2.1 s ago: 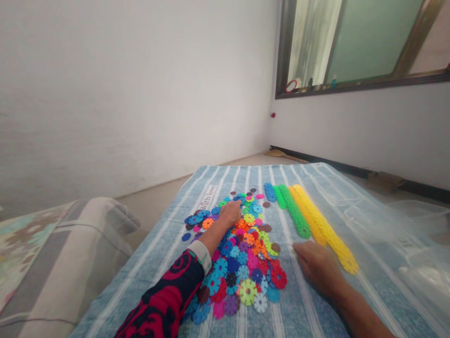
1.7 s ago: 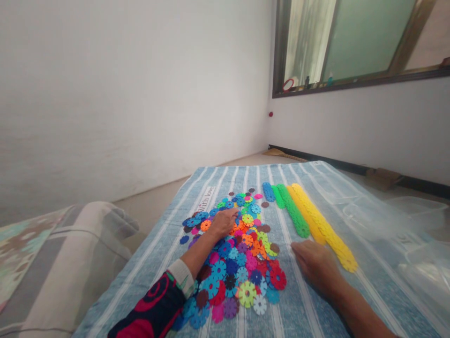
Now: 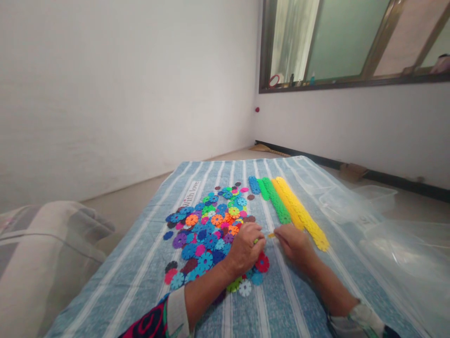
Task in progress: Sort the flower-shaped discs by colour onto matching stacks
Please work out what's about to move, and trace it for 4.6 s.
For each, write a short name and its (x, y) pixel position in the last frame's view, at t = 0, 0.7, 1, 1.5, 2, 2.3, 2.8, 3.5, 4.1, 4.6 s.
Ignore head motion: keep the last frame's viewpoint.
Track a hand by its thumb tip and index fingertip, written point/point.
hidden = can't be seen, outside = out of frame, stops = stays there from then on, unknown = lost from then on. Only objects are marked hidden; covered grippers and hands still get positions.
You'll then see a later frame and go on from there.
yellow flower-shaped disc: (271, 236) (303, 223) (301, 224) hidden hidden hidden hidden hidden hidden hidden
left hand: (263, 239)/(265, 242) (246, 239)/(249, 241) (238, 232)/(241, 235) (237, 243)/(240, 235) (227, 238)/(228, 234) (236, 245)/(235, 236) (253, 271)/(251, 251) (273, 289)/(271, 262) (257, 252)/(256, 243) (232, 227)/(232, 223)
right hand: (280, 233)/(276, 238) (307, 221)/(305, 228) (306, 221)/(304, 227) (291, 228)/(287, 232) (286, 234)/(282, 236) (285, 235)/(281, 237) (283, 237)/(279, 237) stops

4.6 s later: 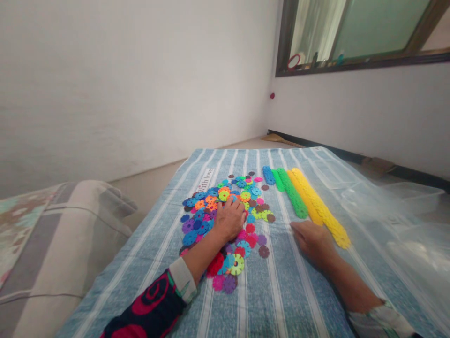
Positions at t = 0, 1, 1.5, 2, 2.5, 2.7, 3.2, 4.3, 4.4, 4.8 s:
pile of mixed-colour flower discs: (225, 227) (221, 226) (220, 226) (220, 224) (221, 226) (221, 226) (214, 225) (210, 223) stops
left hand: (246, 214)/(245, 210) (252, 205)/(252, 204) (262, 198)/(264, 197) (255, 191)/(257, 192) (248, 194)/(250, 196) (262, 220)/(259, 219) (250, 248)/(253, 241) (228, 258)/(236, 251) (224, 252)/(231, 243) (201, 231)/(203, 223)

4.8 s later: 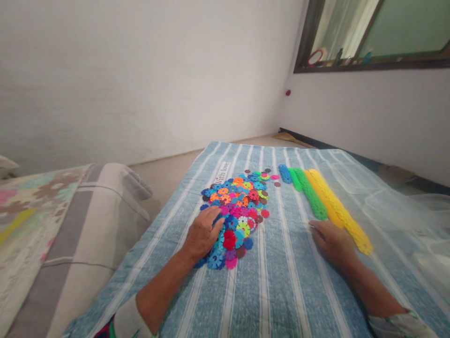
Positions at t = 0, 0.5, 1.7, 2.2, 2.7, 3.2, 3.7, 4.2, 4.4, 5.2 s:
pile of mixed-colour flower discs: (233, 214) (232, 216) (229, 219) (230, 220) (230, 224) stops
left hand: (222, 219)/(223, 212) (217, 218)/(217, 211) (216, 219)/(216, 211) (215, 220)/(217, 212) (215, 219)/(217, 211) (213, 216)/(214, 209) stops
right hand: (314, 229)/(309, 226) (285, 227)/(282, 228) (228, 221)/(233, 223) (218, 221)/(224, 217) (220, 218)/(224, 218) (216, 227)/(221, 226) (221, 221)/(226, 224) (230, 201)/(231, 196) (228, 201)/(231, 195) (224, 201)/(228, 197)

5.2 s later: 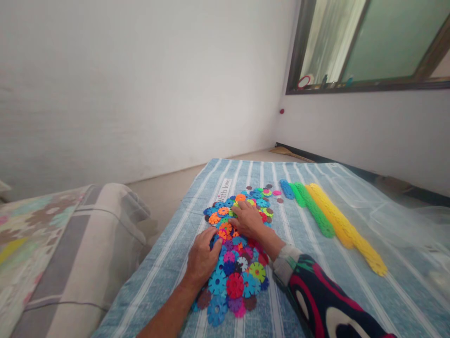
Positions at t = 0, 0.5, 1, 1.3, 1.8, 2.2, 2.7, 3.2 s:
right hand: (229, 220)/(233, 215) (224, 224)/(230, 221) (222, 236)/(228, 235) (237, 227)/(241, 227) (245, 232)/(250, 231) (245, 237)/(245, 233) (251, 231)/(254, 232) (251, 230)/(252, 233)

